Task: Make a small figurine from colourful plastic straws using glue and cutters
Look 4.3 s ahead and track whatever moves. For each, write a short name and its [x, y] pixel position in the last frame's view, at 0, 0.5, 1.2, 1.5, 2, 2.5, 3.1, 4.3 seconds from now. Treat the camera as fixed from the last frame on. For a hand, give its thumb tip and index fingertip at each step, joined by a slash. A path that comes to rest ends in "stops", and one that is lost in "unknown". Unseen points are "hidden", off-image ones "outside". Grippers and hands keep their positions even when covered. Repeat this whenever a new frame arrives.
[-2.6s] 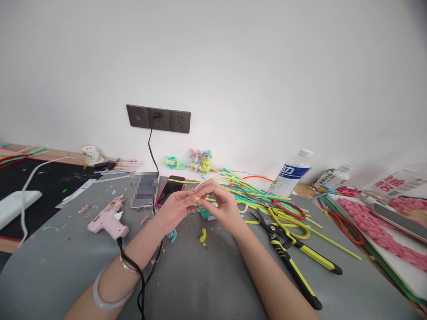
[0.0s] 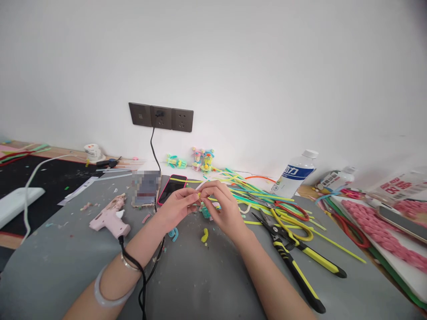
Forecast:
right hand: [204, 196]/[200, 200] [204, 197]/[200, 200] [203, 196]/[200, 201] [203, 197]/[201, 201] [203, 196]/[201, 202] [202, 196]/[201, 200] [200, 197]/[197, 196] [221, 177]/[216, 182]

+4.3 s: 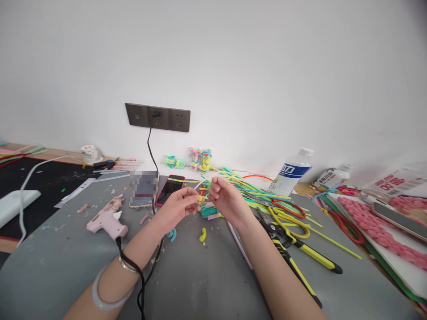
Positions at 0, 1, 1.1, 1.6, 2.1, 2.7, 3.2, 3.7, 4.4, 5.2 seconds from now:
curved yellow straw piece: [204, 235] [204, 235] [204, 236] [214, 255] [212, 257] [213, 226] [201, 198] [200, 201] [203, 188] [198, 192]
small yellow straw coil: [201, 198] hidden hidden hidden hidden hidden [198, 229] stops
left hand: [202, 196]/[198, 197] [204, 226]/[205, 227] [204, 233]/[207, 231] [203, 236]/[206, 237] [207, 253]/[213, 257] [206, 225]/[209, 226] [201, 194]/[201, 198] [202, 195]/[199, 204] [185, 188]/[189, 178] [197, 193]/[197, 193]
right hand: [217, 177]/[213, 182] [228, 172]/[223, 175] [228, 172]/[223, 175] [226, 172]/[222, 177] [227, 172]/[222, 177] [225, 172]/[219, 178] [202, 190]/[200, 194] [199, 192]/[199, 195] [206, 185]/[208, 185] [201, 191]/[201, 188]

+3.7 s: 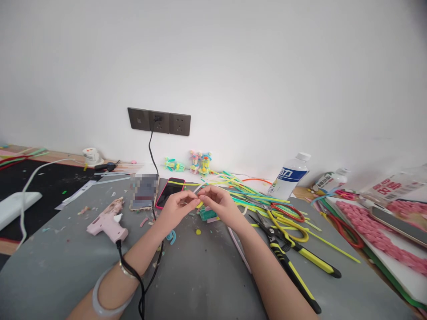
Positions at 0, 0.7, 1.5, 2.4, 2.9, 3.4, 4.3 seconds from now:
pink hot glue gun: [107, 224] [107, 224] [107, 224] [107, 224] [102, 219] [200, 175] [217, 194]
curved yellow straw piece: [199, 204] [203, 192] [198, 195] [200, 200] [201, 202] [196, 197] [189, 187]
left hand: [202, 198]/[199, 207] [185, 191]/[189, 181] [197, 196]/[197, 196] unknown
right hand: [199, 195]/[199, 198] [206, 188]/[208, 188] [201, 194]/[201, 191] [137, 229]/[136, 219] [109, 233]/[114, 206] [195, 184]/[183, 183] [222, 194]/[212, 210]

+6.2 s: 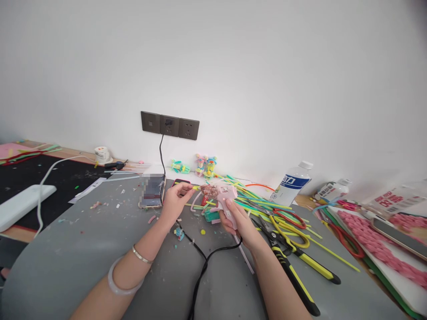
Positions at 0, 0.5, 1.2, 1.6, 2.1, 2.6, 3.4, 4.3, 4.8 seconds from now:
pink hot glue gun: [223, 196] [223, 195] [223, 196] [223, 196] [223, 196] [222, 196] [222, 196] [224, 195] [238, 190]
right hand: [225, 198]/[220, 210] [224, 199]/[222, 213] [223, 201]/[221, 214] [223, 201]/[219, 208] [223, 200]/[224, 214] [221, 202]/[222, 214] [219, 202]/[221, 214] [224, 200]/[217, 203] [240, 195]/[229, 194]

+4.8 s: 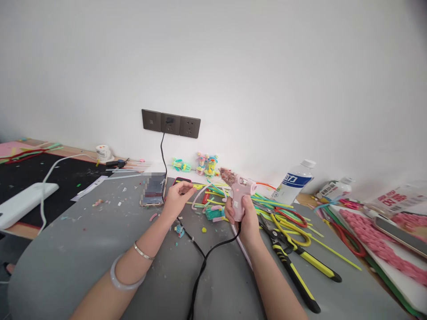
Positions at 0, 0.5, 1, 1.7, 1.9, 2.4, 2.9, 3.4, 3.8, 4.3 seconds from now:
pink hot glue gun: [239, 188] [103, 211] [103, 227] [108, 230] stops
curved yellow straw piece: [197, 187] [208, 202] [210, 203] [207, 199] [206, 199] stops
small yellow straw coil: [204, 230] [204, 230] [204, 230] [204, 230] [204, 230] [204, 230] [204, 230] [187, 263] [207, 204] [207, 190]
left hand: [198, 189]/[194, 189] [209, 203]/[206, 204] [209, 203]/[206, 206] [205, 198]/[203, 200] stops
right hand: [241, 193]/[230, 193] [111, 235]/[124, 189] [108, 246]/[114, 210] [208, 231]/[198, 232] [209, 225]/[200, 222] [216, 203]/[214, 198] [210, 235]/[203, 230] [192, 267]/[188, 269] [210, 207]/[208, 208] [210, 188]/[207, 189]

